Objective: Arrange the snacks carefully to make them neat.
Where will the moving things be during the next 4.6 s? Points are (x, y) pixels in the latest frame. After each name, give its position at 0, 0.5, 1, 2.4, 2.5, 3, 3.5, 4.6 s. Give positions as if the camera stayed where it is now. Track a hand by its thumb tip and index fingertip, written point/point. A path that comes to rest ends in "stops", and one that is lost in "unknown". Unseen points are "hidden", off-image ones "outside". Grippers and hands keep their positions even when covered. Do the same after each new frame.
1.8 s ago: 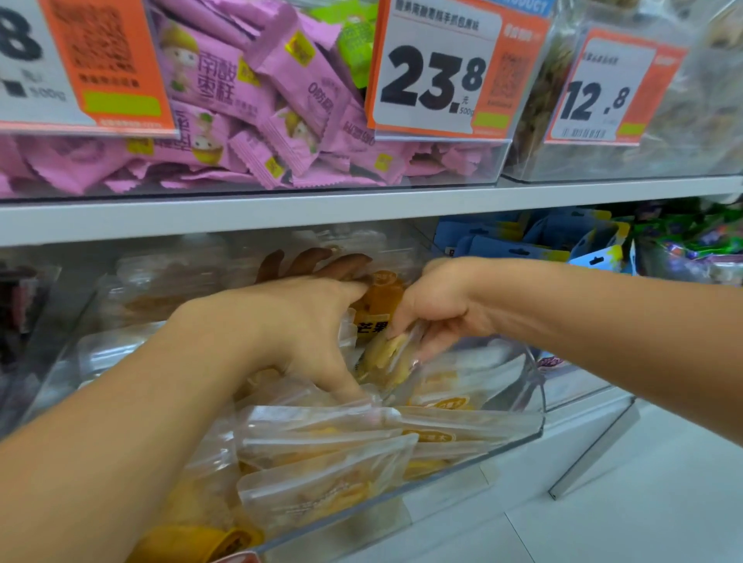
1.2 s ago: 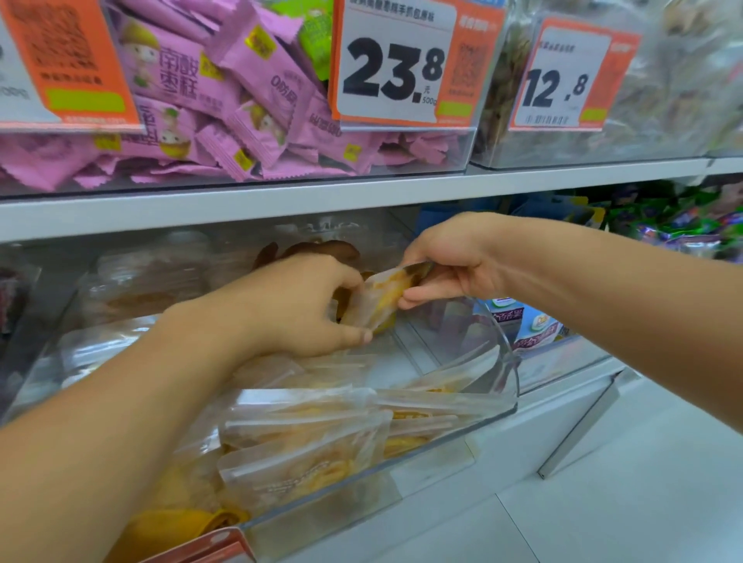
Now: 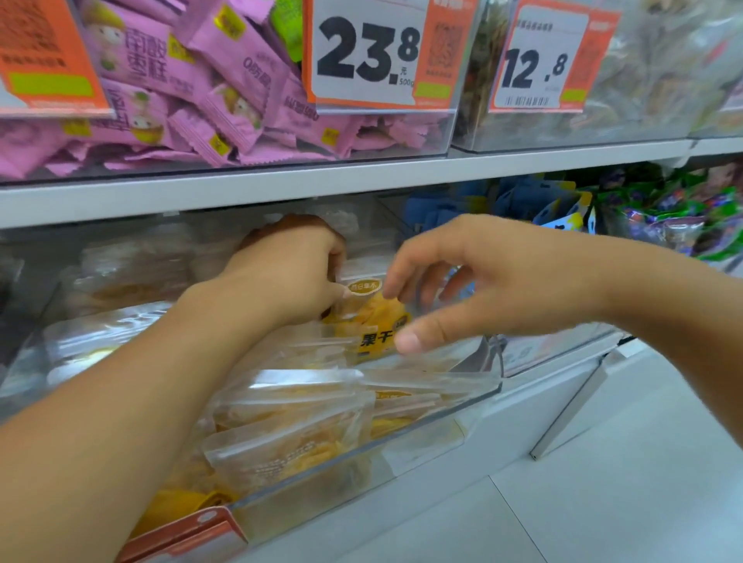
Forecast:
yellow dried mango pouch: (369, 316) (365, 290) hidden hidden hidden hidden hidden hidden
yellow dried mango pouch: (420, 397) (398, 378) (391, 342) (376, 327) (375, 331) (349, 333) (349, 333) hidden
left hand: (347, 288)/(329, 277) (331, 287)/(343, 273) (387, 300)/(348, 305) (349, 299)/(330, 214) (352, 294)/(327, 216) (239, 335)/(238, 307) (248, 344)/(238, 341) (266, 356)/(176, 437)
right hand: (395, 345)/(380, 305) (371, 393)/(365, 332) (417, 268)/(386, 286) (368, 332)/(344, 238) (373, 339)/(342, 231) (380, 302)/(406, 302) (348, 368)/(324, 360) (248, 363)/(261, 366)

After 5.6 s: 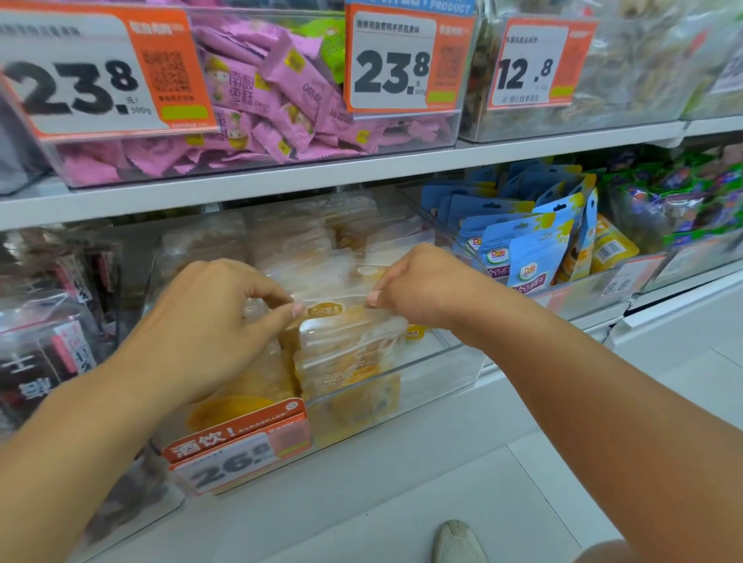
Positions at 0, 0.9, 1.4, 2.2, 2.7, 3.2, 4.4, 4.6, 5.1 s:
yellow dried mango pouch: hidden hidden hidden (408, 302) (410, 301) (408, 309) (401, 293) (395, 287) (404, 291)
left hand: (310, 300)/(299, 303) (278, 304)/(285, 304) (414, 274)/(365, 223) (359, 251)/(344, 245) (367, 237)/(372, 235) (331, 250)/(331, 224) (292, 263)/(298, 260) (295, 275)/(291, 259) (374, 259)/(348, 228)
right hand: (370, 294)/(371, 297) (348, 311)/(353, 318) (403, 282)/(402, 295) (398, 284)/(393, 237) (408, 282)/(404, 257) (408, 273)/(377, 228) (391, 294)/(371, 209) (391, 284)/(369, 231) (410, 287)/(379, 201)

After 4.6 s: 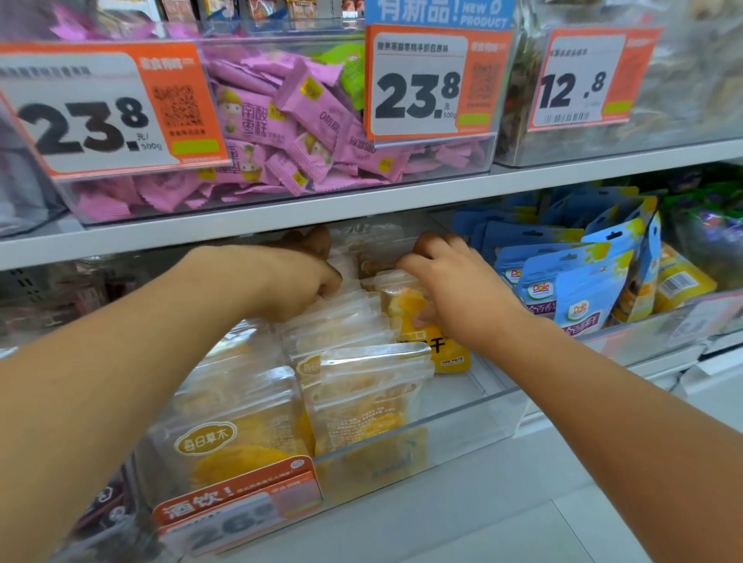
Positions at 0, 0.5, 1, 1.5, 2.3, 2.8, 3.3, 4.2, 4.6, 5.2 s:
left hand: (313, 308)/(309, 292) (398, 293)/(371, 257) (377, 276)/(359, 267) (367, 261)/(383, 265) (381, 271)/(368, 278) (397, 245)/(378, 213) (362, 253)/(351, 254) outside outside outside
right hand: (417, 319)/(394, 261) (439, 323)/(404, 230) (438, 314)/(408, 254) (436, 320)/(419, 250) (435, 309)/(393, 261) (424, 343)/(418, 237) (420, 338)/(391, 263) outside outside outside

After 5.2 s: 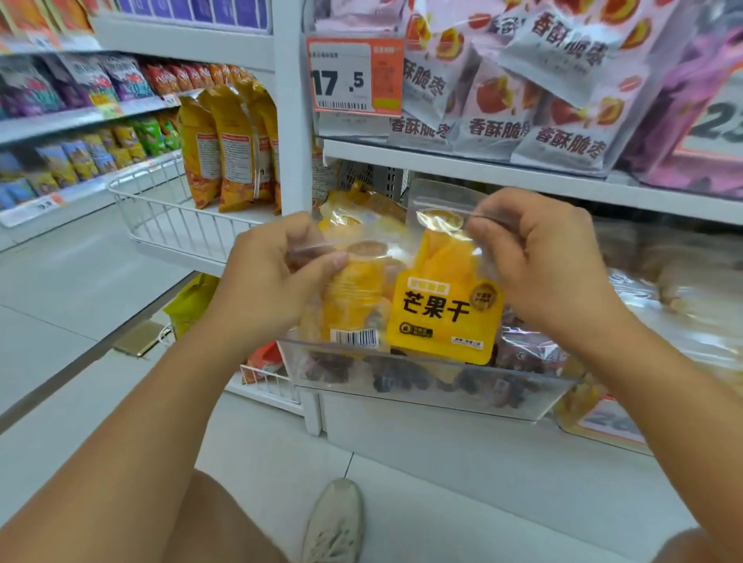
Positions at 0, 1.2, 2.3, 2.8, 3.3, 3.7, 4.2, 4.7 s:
yellow dried mango pouch: (448, 279) outside outside outside outside outside outside outside
yellow dried mango pouch: (354, 290) (712, 376) outside outside outside outside outside hidden
left hand: (346, 260)/(332, 268) outside/(742, 271) outside outside outside outside outside outside
right hand: (471, 223)/(467, 235) outside outside outside outside outside outside outside

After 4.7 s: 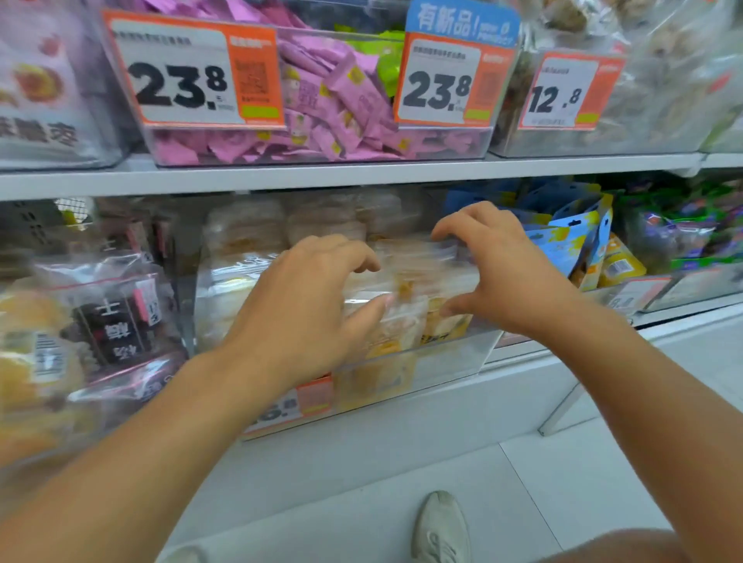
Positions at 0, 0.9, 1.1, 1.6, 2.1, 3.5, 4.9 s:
left hand: (393, 288)/(379, 269) outside outside outside outside outside outside
right hand: (441, 315)/(432, 242) outside outside outside outside outside (45, 304)/outside

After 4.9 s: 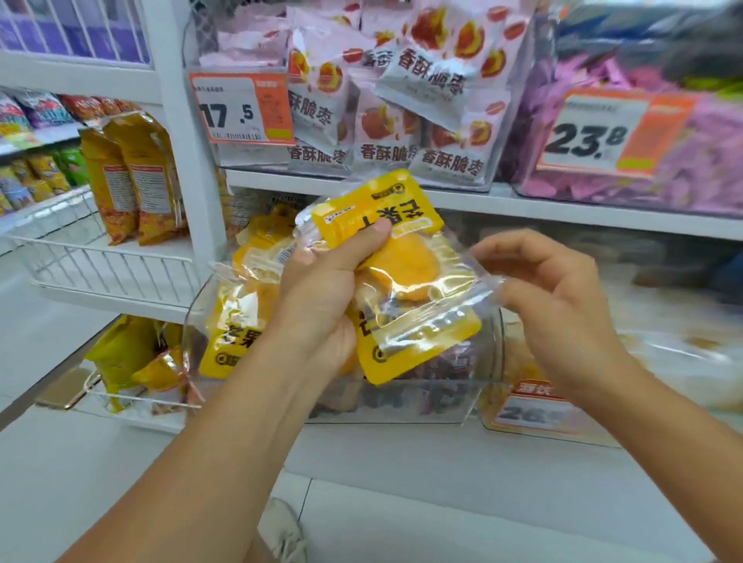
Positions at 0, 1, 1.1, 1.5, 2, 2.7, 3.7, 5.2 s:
yellow dried mango pouch: (401, 325) (729, 301) outside outside outside outside outside outside
yellow dried mango pouch: (401, 255) outside outside outside outside outside outside outside
left hand: (392, 231)/(375, 213) (739, 272)/(689, 204) outside/(704, 185) outside outside outside (678, 403)/(691, 380) (689, 365)/(694, 361)
right hand: (474, 285)/(465, 260) outside outside outside outside outside outside outside

